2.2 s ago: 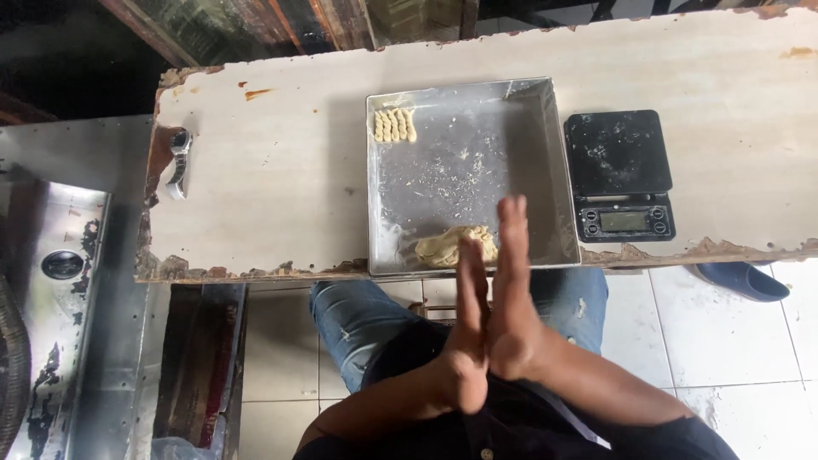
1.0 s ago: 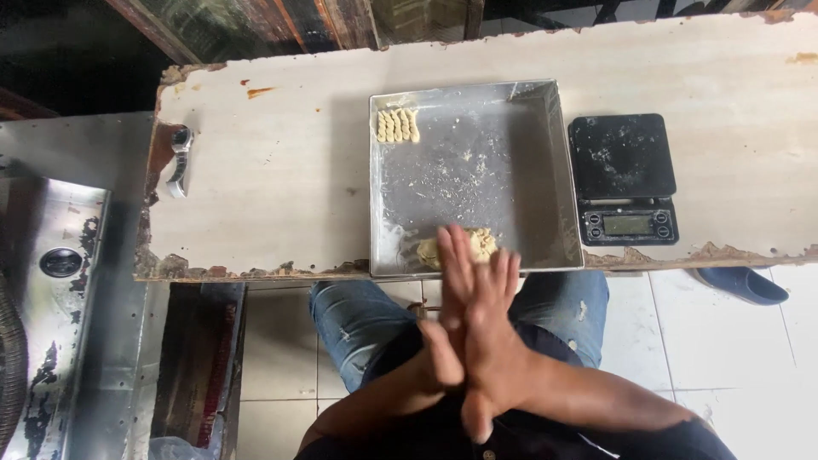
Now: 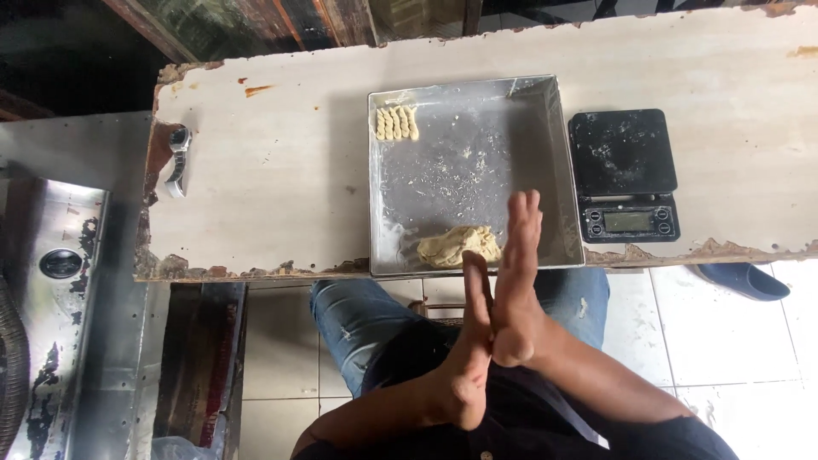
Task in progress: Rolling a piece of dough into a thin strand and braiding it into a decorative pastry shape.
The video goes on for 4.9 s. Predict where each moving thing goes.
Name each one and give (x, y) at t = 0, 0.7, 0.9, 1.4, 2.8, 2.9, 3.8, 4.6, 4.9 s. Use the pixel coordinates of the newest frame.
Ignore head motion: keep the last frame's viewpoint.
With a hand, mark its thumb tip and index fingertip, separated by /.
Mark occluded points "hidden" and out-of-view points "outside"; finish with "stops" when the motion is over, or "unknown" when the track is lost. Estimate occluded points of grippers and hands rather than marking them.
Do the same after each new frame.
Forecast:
left hand: (448, 379)/(465, 266) (437, 357)/(466, 258) (411, 325)/(445, 236) (426, 346)/(459, 251) (412, 337)/(442, 244) (393, 306)/(459, 237) (395, 279)/(470, 219) (391, 310)/(437, 213) (381, 311)/(425, 214)
right hand: (520, 383)/(511, 248) (508, 391)/(485, 250) (475, 452)/(426, 303) (477, 396)/(482, 263) (441, 409)/(425, 298) (450, 373)/(437, 256) (445, 395)/(422, 281) (450, 341)/(452, 205) (471, 290)/(468, 156)

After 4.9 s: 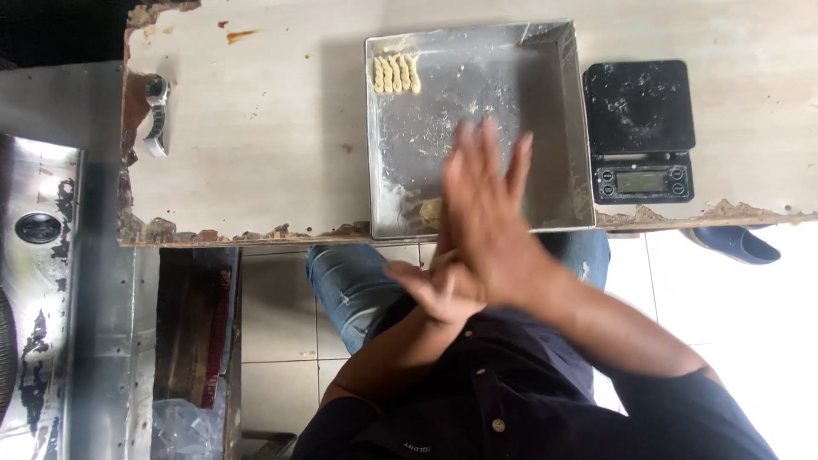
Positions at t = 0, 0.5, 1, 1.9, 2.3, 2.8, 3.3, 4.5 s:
thin dough strand: hidden hidden hidden hidden (465, 209) (463, 180) (476, 130) (480, 120)
left hand: (392, 276)/(441, 170) (397, 244)/(466, 163) (388, 241)/(453, 148) (416, 253)/(460, 158) (398, 210)/(484, 149) (401, 179)/(473, 125) (482, 142)/(478, 127) (482, 110)/(482, 105)
right hand: (495, 250)/(491, 102) (431, 298)/(447, 169) (447, 173)/(497, 65) (460, 189)/(499, 97) (482, 167)/(513, 53) (486, 185)/(488, 173) (481, 137)/(475, 125) (475, 139)/(487, 123)

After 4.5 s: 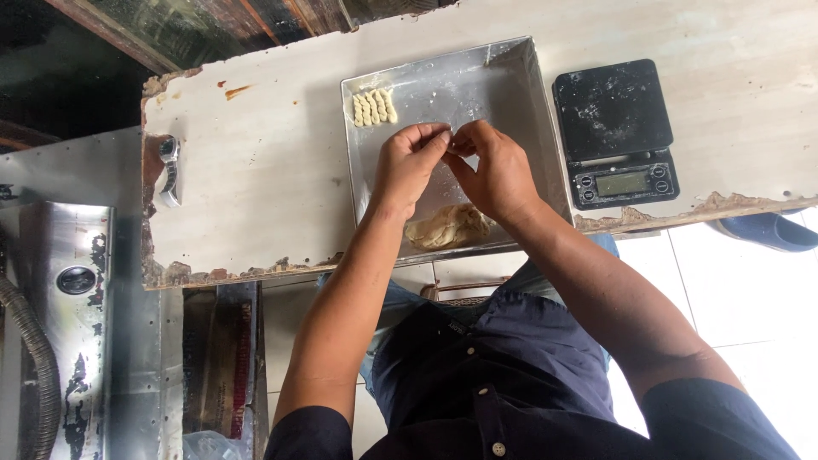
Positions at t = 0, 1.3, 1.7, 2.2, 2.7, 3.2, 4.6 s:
thin dough strand: (450, 142) (443, 153) (438, 150) (445, 156) stops
left hand: (449, 133)/(450, 127) (435, 141)/(443, 137) (431, 139)/(435, 138) (438, 138)/(440, 138) (438, 138)/(438, 145) (437, 148)/(436, 145) (435, 163)/(437, 149)

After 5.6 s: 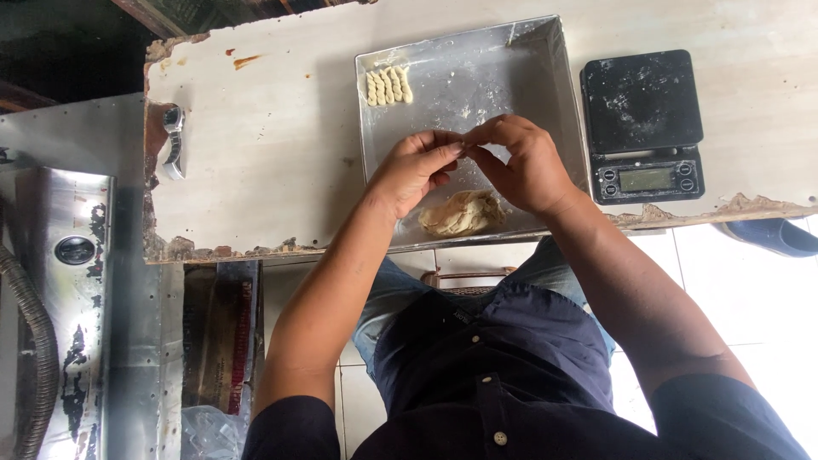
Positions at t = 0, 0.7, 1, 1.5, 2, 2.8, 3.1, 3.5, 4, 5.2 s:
thin dough strand: (464, 149) (459, 145) (442, 124) (420, 83) (414, 86) (413, 86) (409, 82) (413, 80) stops
left hand: (462, 145)/(463, 141) (459, 158)/(457, 136) (440, 134)/(437, 121) (423, 90)/(412, 87) (417, 89)/(414, 82) (376, 171)/(353, 145) (366, 172)/(354, 142) (365, 168)/(354, 137) (416, 179)/(410, 145) (459, 211)/(460, 197)
right hand: (471, 147)/(471, 139) (474, 143)/(471, 133) (458, 116)/(453, 109) (429, 64)/(420, 67) (423, 65)/(422, 65) (429, 102)/(426, 94) (426, 101)/(423, 97) (380, 119)/(400, 72) (464, 165)/(449, 140) (486, 220)/(481, 202)

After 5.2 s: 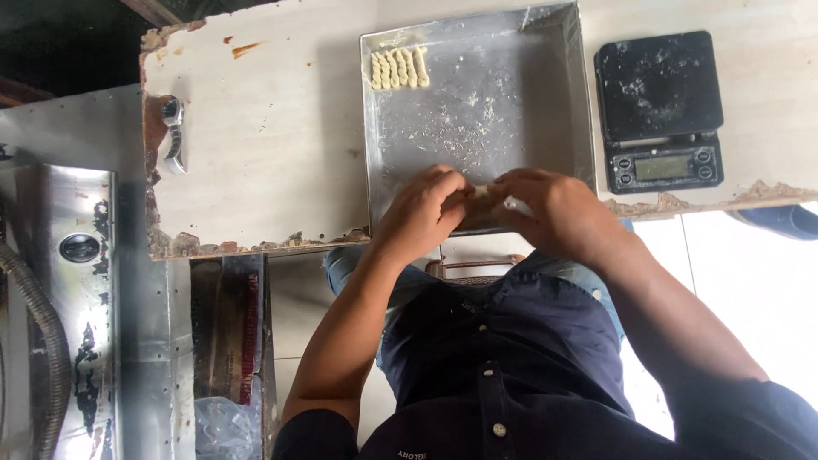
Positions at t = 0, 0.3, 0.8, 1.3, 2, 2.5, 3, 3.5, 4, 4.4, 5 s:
small dough piece: hidden hidden hidden hidden (494, 192) (516, 147) (640, 88) (682, 105) (518, 135) (482, 143) (475, 139)
left hand: (468, 204)/(470, 190) (468, 208)/(469, 203) (486, 214)/(478, 192) (490, 211)/(479, 200) (486, 213)/(479, 188) (492, 210)/(485, 177) (495, 206)/(485, 179) (496, 206)/(489, 182) (508, 174)/(497, 132) (482, 146)/(481, 147) (476, 148)/(480, 140)
right hand: (496, 213)/(492, 196) (488, 239)/(493, 206) (489, 214)/(499, 192) (505, 191)/(507, 177) (503, 192)/(502, 176) (520, 151)/(516, 140) (632, 89)/(648, 83) (695, 95)/(698, 87) (532, 142)/(526, 134) (489, 156)/(489, 142) (482, 139)/(482, 125)

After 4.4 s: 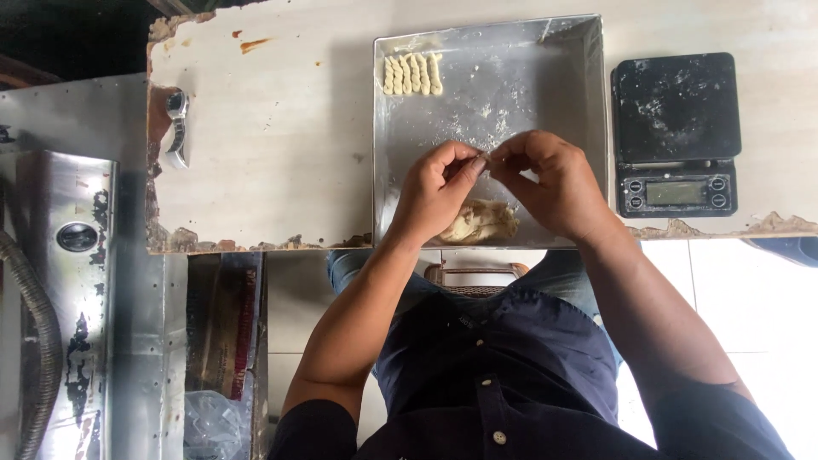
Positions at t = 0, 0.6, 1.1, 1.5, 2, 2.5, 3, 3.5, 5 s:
left hand: (487, 163)/(486, 163) (481, 164)/(486, 156) (483, 163)/(480, 155) (486, 171)/(488, 161) (486, 170)/(489, 166) (484, 174)/(486, 164) stops
right hand: (494, 173)/(495, 159) (488, 155)/(489, 141) (482, 163)/(485, 136) (484, 165)/(493, 141) (493, 160)/(490, 154) (490, 162)/(489, 162) (487, 166)/(488, 164) (489, 162)/(487, 160) (483, 161)/(478, 159)

